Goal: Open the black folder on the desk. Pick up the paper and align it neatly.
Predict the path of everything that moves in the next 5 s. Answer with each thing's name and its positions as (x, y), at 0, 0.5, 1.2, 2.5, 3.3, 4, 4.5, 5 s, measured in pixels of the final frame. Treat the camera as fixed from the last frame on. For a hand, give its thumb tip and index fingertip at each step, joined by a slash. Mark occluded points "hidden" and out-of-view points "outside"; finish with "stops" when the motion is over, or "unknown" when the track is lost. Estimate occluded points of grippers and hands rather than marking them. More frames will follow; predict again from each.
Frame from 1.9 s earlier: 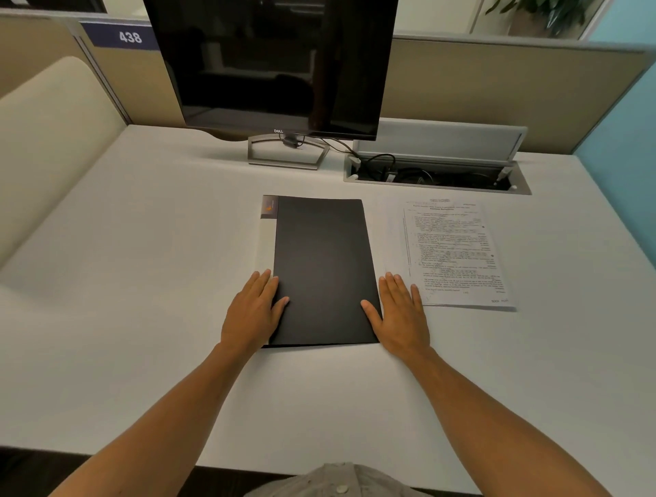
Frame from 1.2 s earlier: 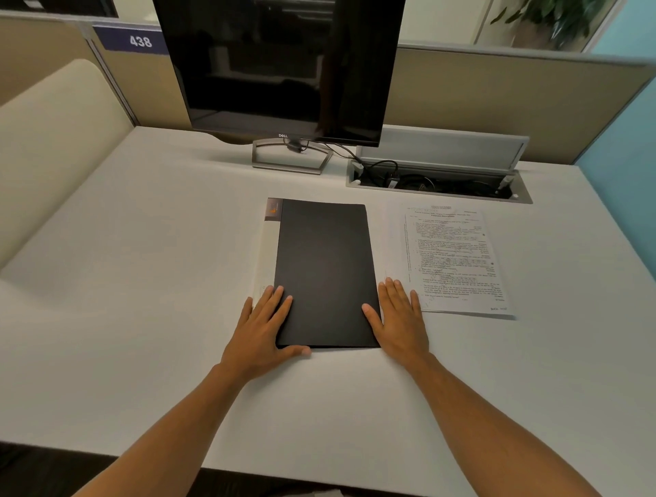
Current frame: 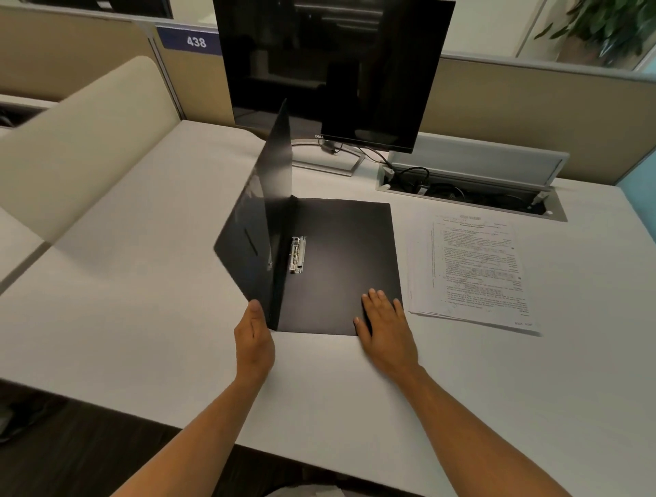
black folder: (308, 256) (284, 257) (279, 260) (280, 266) stops
left hand: (255, 304)/(266, 305) (224, 310)/(253, 328) (298, 297)/(296, 303) (310, 293)/(298, 270) (294, 250)/(296, 247) (307, 227)/(301, 217) (318, 232)/(306, 221) (370, 258)/(355, 246)
right hand: (357, 317)/(365, 292) (357, 319)/(366, 293) (358, 320)/(366, 299) (355, 318)/(367, 292) (355, 317)/(367, 292) (355, 317)/(367, 291) (356, 318)/(368, 293) (400, 300)/(402, 283)

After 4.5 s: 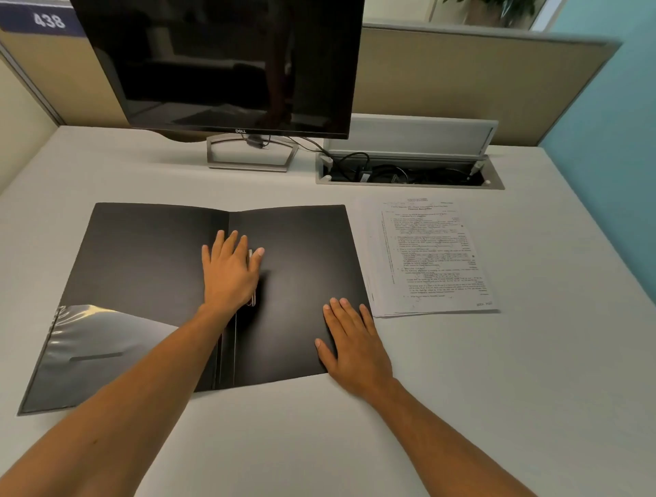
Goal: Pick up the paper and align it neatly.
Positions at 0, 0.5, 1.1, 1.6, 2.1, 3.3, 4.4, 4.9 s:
stack of printed papers: (428, 255) (428, 255) (428, 255) (428, 255) (424, 253) (381, 231) (348, 225) (346, 231)
left hand: (258, 248)/(243, 236) (322, 268)/(304, 255) (396, 281)/(376, 272) (384, 262)/(374, 269) (404, 262)/(387, 256) (344, 266)/(328, 236) (302, 227)/(277, 214) (309, 234)/(291, 217)
right hand: (319, 338)/(328, 306) (363, 314)/(362, 289) (461, 296)/(464, 273) (455, 298)/(462, 274) (454, 298)/(462, 275) (434, 232)/(422, 213) (400, 233)/(395, 207) (386, 231)/(383, 210)

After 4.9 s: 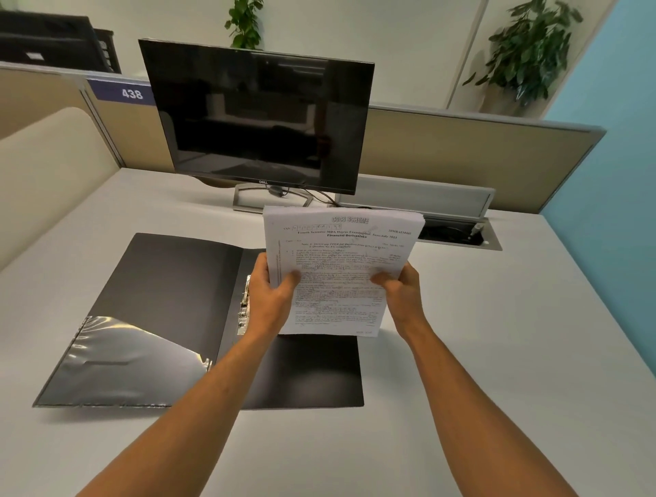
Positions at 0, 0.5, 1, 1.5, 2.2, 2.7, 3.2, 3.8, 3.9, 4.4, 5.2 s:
stack of printed papers: (337, 273) (337, 271) (328, 242) (329, 231) (378, 266) (382, 264) (379, 268) (369, 273) (369, 268) (342, 262) (271, 266)
left hand: (301, 270)/(288, 255) (302, 279)/(286, 261) (296, 256)/(287, 240) (306, 263)/(291, 249) (301, 264)/(262, 245) (322, 262)/(289, 227) (320, 267)/(310, 253) (311, 274)/(302, 265) (308, 270)/(297, 262) (268, 270)/(269, 264) (243, 271)/(230, 259)
right hand: (370, 275)/(369, 256) (367, 285)/(369, 262) (384, 275)/(403, 263) (381, 283)/(395, 262) (432, 276)/(439, 260) (438, 273)/(441, 256) (432, 275)/(437, 260) (423, 288)/(427, 272) (422, 285)/(427, 269) (391, 291)/(398, 273) (329, 319)/(347, 299)

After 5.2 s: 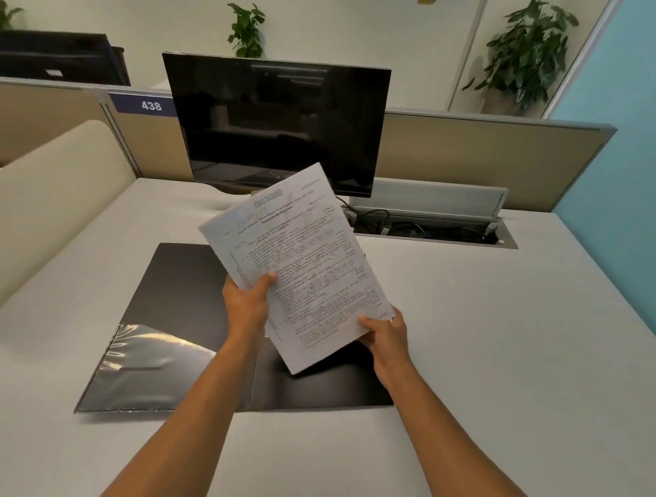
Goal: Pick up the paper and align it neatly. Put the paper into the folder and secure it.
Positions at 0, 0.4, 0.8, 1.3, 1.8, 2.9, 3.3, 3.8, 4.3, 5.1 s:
stack of printed papers: (299, 266) (316, 269) (321, 272) (333, 295) (338, 315) (344, 319) stops
left hand: (274, 272)/(260, 261) (288, 262)/(281, 245) (293, 265)/(287, 249) (258, 271)/(261, 275) (261, 304)/(261, 290) (281, 306)/(280, 291) (285, 298)/(280, 288) (308, 306)/(285, 284) (305, 303)/(287, 285) (304, 300)/(284, 284)
right hand: (358, 319)/(372, 298) (355, 277)/(363, 257) (357, 274)/(359, 256) (363, 292)/(364, 275) (366, 310)/(365, 292) (372, 311)/(370, 295) (364, 304)/(374, 292) (363, 299)/(371, 293) (370, 287)/(381, 305) (376, 294)/(385, 309)

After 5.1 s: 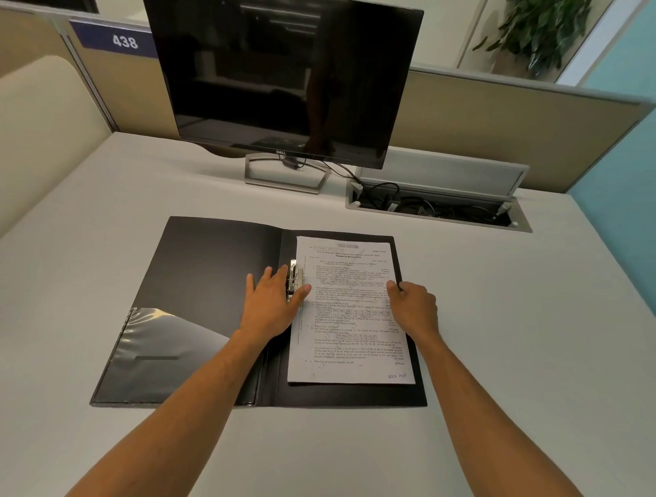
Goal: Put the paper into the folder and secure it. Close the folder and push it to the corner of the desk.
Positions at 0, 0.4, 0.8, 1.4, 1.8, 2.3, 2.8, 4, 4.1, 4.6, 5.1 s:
black folder: (266, 313) (266, 313) (266, 313) (266, 313) (266, 313) (266, 313) (266, 313) (331, 309) (333, 306) (368, 311) (423, 315)
left hand: (309, 285)/(286, 264) (304, 278)/(283, 257) (297, 282)/(295, 271) (297, 302)/(293, 298) (303, 319)/(293, 317) (301, 334)/(289, 333) (302, 336)/(291, 328) (251, 270)/(229, 258) (254, 256)/(234, 246) (344, 202)/(318, 168) (424, 252)/(411, 227)
right hand: (387, 280)/(396, 296) (396, 298)/(385, 292) (397, 299)/(388, 290) (395, 300)/(390, 293) (400, 304)/(392, 295) (397, 307)/(394, 294) (382, 325)/(390, 301) (431, 329)/(443, 305) (431, 329)/(444, 305) (433, 329)/(446, 305) (448, 325)/(446, 311)

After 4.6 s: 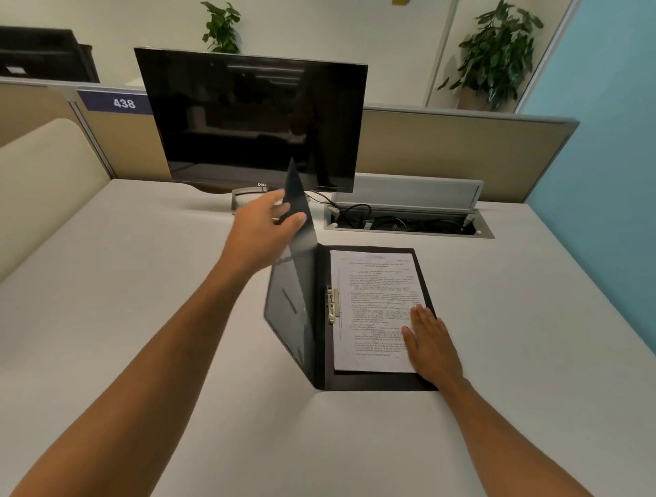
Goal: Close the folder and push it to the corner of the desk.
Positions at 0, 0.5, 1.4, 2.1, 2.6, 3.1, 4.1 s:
black folder: (333, 302) (383, 304) (393, 317) (433, 312) (494, 309) (568, 303) (570, 297)
left hand: (305, 213)/(285, 189) (378, 250)/(369, 233) (349, 308)/(338, 314) (394, 300)/(372, 293) (450, 296)/(427, 289) (520, 291)/(496, 286) (532, 289)/(505, 283)
right hand: (407, 328)/(417, 306) (418, 322)/(417, 310) (434, 334)/(437, 309) (480, 327)/(486, 314) (542, 323)/(544, 308) (614, 318)/(616, 300) (616, 314)/(609, 301)

